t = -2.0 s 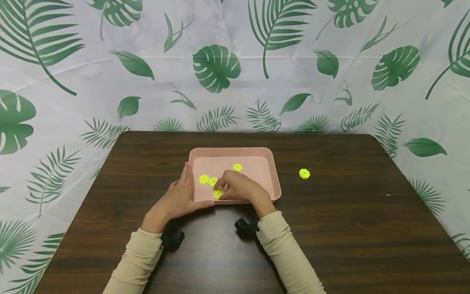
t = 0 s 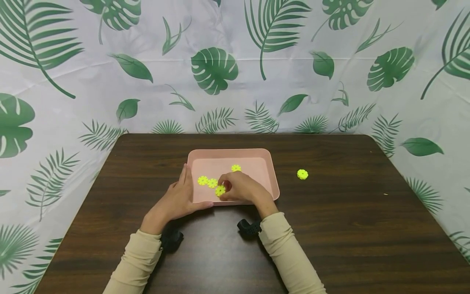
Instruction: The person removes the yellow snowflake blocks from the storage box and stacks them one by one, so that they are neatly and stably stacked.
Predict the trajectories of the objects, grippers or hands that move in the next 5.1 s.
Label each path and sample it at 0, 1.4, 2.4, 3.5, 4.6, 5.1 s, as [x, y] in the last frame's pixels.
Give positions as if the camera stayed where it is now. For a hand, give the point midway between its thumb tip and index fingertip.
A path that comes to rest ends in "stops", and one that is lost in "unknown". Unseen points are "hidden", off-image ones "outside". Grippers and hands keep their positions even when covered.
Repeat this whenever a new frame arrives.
yellow snowflake block: [220, 190] [280, 164] [306, 170] [303, 172] stops
right hand: [222, 192] [282, 165] [308, 170] [305, 173] [301, 157] [266, 154]

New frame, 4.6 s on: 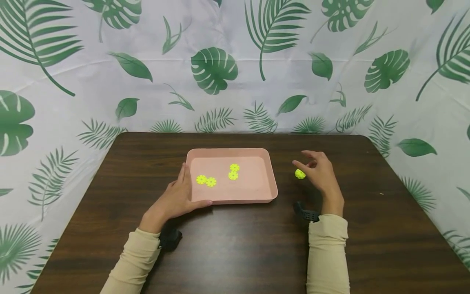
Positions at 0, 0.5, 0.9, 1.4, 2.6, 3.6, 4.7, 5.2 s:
yellow snowflake block: [233, 176] [233, 176] [233, 176] [233, 176] [233, 176] [233, 176] [237, 172] [248, 168]
right hand: [299, 157] [265, 154] [245, 157] [231, 170] [234, 178] [233, 178] [237, 174] [249, 170]

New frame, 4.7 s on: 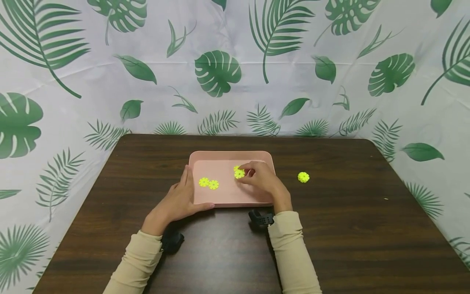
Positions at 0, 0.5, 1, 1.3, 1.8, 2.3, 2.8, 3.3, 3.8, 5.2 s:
yellow snowflake block: [239, 174] [251, 170] [258, 166] [266, 164] [291, 164] [307, 167] [306, 173] [305, 174] stops
right hand: [239, 176] [251, 172] [259, 168] [267, 165] [292, 165] [309, 168] [308, 174] [306, 175] [307, 175] [255, 159]

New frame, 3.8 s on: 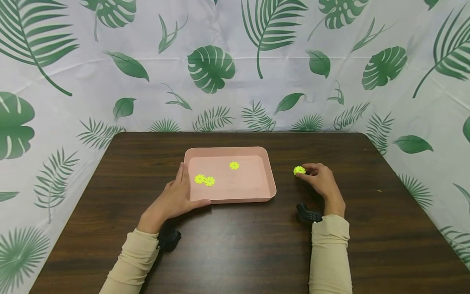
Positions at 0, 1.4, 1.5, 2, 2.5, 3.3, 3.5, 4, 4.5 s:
yellow snowflake block: [209, 181] [209, 181] [209, 181] [209, 181] [209, 181] [211, 179] [211, 180] [217, 173] [228, 168]
right hand: [302, 170] [250, 155] [244, 156] [217, 168] [211, 183] [213, 180] [213, 182] [218, 176] [228, 170]

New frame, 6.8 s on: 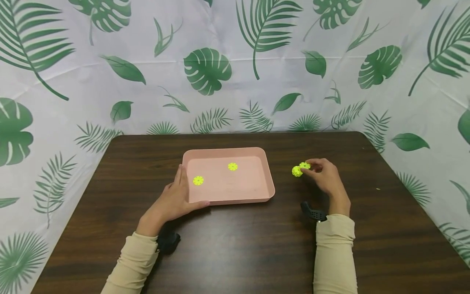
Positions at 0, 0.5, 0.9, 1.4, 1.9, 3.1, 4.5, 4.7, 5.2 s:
yellow snowflake block: [305, 166] [299, 168] [298, 168] [298, 169] [298, 169] hidden [296, 169] stops
right hand: [306, 167] [301, 169] [300, 169] [301, 170] [300, 169] [268, 152] [200, 174] [199, 178] [200, 181]

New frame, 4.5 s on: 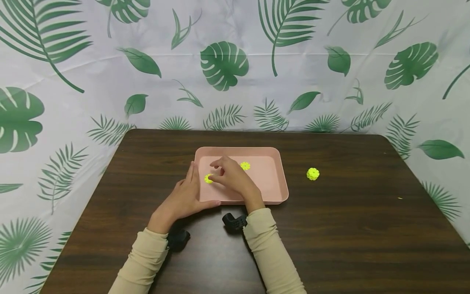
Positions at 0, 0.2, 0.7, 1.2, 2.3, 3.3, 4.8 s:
yellow snowflake block: [209, 179] [210, 178] [209, 177] [210, 178] [233, 161] [266, 154] [306, 157]
right hand: [212, 172] [210, 176] [212, 179] [211, 179] [233, 162] [267, 156] [308, 158]

